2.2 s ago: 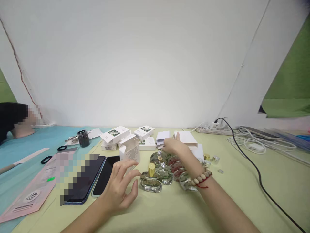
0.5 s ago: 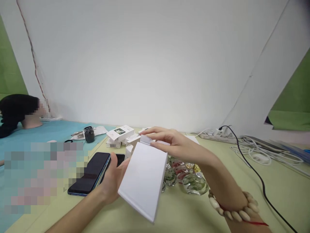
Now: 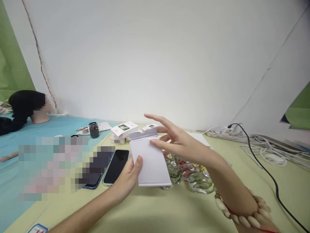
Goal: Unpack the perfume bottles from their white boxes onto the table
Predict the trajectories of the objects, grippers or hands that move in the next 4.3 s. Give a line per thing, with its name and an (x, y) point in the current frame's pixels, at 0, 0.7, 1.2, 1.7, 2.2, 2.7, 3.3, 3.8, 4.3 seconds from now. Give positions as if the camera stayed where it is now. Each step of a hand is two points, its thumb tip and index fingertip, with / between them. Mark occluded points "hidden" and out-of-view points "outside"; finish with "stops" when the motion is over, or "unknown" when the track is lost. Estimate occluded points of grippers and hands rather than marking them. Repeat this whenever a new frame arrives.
white cardboard inner liner: (150, 160) (156, 165) (155, 167) (156, 162) (159, 163) (155, 160) (168, 126) (152, 129) (151, 137)
white printed perfume box: (139, 147) (139, 147) (139, 147) (139, 147) (139, 147) (139, 147) (139, 148) (145, 155) (148, 159)
right hand: (155, 141)/(148, 117) (161, 160)/(148, 124) (154, 164)/(139, 135) (156, 142)/(144, 141) (162, 146)/(149, 135) (156, 158)/(144, 129) (169, 127)/(170, 113) (158, 131)/(161, 120) (159, 138)/(160, 128)

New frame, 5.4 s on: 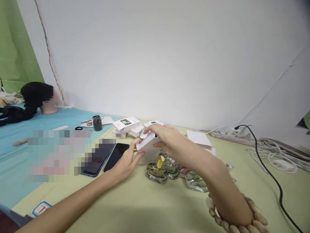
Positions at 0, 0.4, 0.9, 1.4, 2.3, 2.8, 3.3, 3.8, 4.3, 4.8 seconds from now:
white cardboard inner liner: (148, 142) (143, 137) (145, 136) (146, 138) (145, 142) hidden hidden hidden hidden hidden
white printed perfume box: (149, 155) (145, 154) (145, 154) (145, 155) (145, 153) (146, 153) (143, 154) (143, 167) (145, 162) (143, 163)
oval glass perfume bottle with gold cap: (157, 172) (157, 172) (157, 172) (157, 172) (157, 172) (157, 172) (158, 178) (149, 143) (149, 141) (144, 143)
left hand: (143, 152)/(143, 141) (140, 148)/(139, 137) (141, 148)/(138, 142) (141, 149)/(141, 140) (139, 150)/(139, 140) (138, 148)/(142, 147) (140, 149)/(142, 147) (141, 151)/(143, 146) (142, 157)/(140, 147) (140, 149)/(140, 140)
right hand: (159, 143)/(146, 138) (147, 138)/(140, 125) (144, 133)/(143, 126) (142, 133)/(144, 129) (149, 138)/(147, 137) (160, 168)/(155, 159) (161, 179)/(154, 180) (151, 148)/(143, 137) (151, 147)/(147, 131) (144, 148)/(144, 139)

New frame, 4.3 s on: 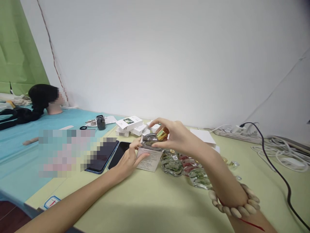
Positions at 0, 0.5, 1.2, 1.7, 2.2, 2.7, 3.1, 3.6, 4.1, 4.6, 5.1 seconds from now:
oval glass perfume bottle with gold cap: (153, 138) (147, 141) (146, 142) (146, 143) (147, 144) (147, 144) (147, 145) stops
left hand: (146, 154)/(143, 145) (144, 146)/(143, 138) (146, 149)/(144, 141) (150, 157)/(145, 141) (151, 158)/(145, 141) (152, 158)/(148, 142) (150, 158)/(144, 142) (150, 159)/(144, 143) (150, 157)/(140, 140) (149, 157)/(140, 138) (147, 152)/(146, 146)
right hand: (155, 144)/(150, 129) (148, 145)/(148, 137) (148, 147)/(146, 137) (148, 147)/(146, 138) (148, 146)/(146, 143) (146, 139)/(150, 147) (145, 143)/(159, 152) (147, 148)/(157, 156) (155, 141)/(154, 138) (158, 143)/(157, 145) (158, 142)/(157, 145)

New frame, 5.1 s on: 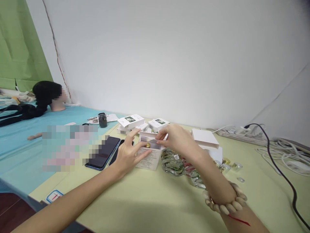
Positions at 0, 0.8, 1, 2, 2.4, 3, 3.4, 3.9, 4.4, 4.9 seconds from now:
left hand: (147, 151)/(147, 145) (147, 150)/(149, 144) (148, 149)/(144, 137) (144, 147)/(147, 149) (145, 147)/(148, 144) (145, 147)/(147, 140) (146, 147)/(148, 139) (144, 148)/(148, 148) stops
right hand: (159, 141)/(158, 143) (160, 141)/(157, 144) (161, 144)/(158, 147) (162, 145)/(164, 144) (160, 144)/(161, 144) (162, 144)/(160, 145) (158, 145)/(154, 144) (153, 136)/(154, 138) (154, 141)/(153, 145) (156, 146)/(149, 143)

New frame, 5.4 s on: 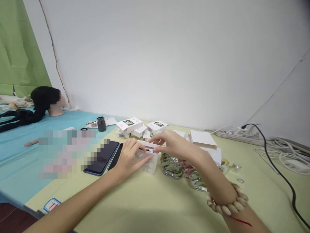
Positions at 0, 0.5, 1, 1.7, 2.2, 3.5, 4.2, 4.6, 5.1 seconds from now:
left hand: (149, 156)/(144, 152) (150, 156)/(146, 152) (148, 154)/(146, 152) (147, 154)/(145, 148) (146, 153)/(144, 146) (150, 157)/(149, 145) (149, 156)/(147, 149) (149, 155)/(146, 148) (149, 157)/(148, 150)
right hand: (155, 150)/(148, 146) (151, 147)/(156, 153) (149, 146)/(160, 155) (150, 149)/(142, 150) (152, 148)/(146, 149) (150, 149)/(148, 152) (149, 146)/(148, 151) (150, 145)/(150, 152) (149, 148)/(148, 153)

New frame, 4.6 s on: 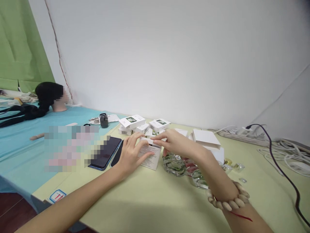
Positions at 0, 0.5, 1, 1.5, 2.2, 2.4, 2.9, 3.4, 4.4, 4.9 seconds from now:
white printed perfume box: (151, 156) (151, 156) (150, 156) (151, 155) (153, 156) (152, 157) (151, 170) (202, 119) (247, 147) (245, 147)
left hand: (152, 152)/(149, 145) (152, 154)/(150, 147) (152, 154)/(151, 145) (151, 153)/(147, 146) (157, 166)/(143, 134) (154, 163)/(141, 132) (133, 136)/(137, 129) unknown
right hand: (153, 142)/(153, 149) (153, 145)/(151, 150) (153, 149)/(149, 152) (153, 152)/(156, 153) (152, 169)/(144, 134) (144, 167)/(141, 143) (150, 187)/(142, 156) (206, 122)/(215, 88) (240, 140)/(267, 141) (235, 142)/(261, 141)

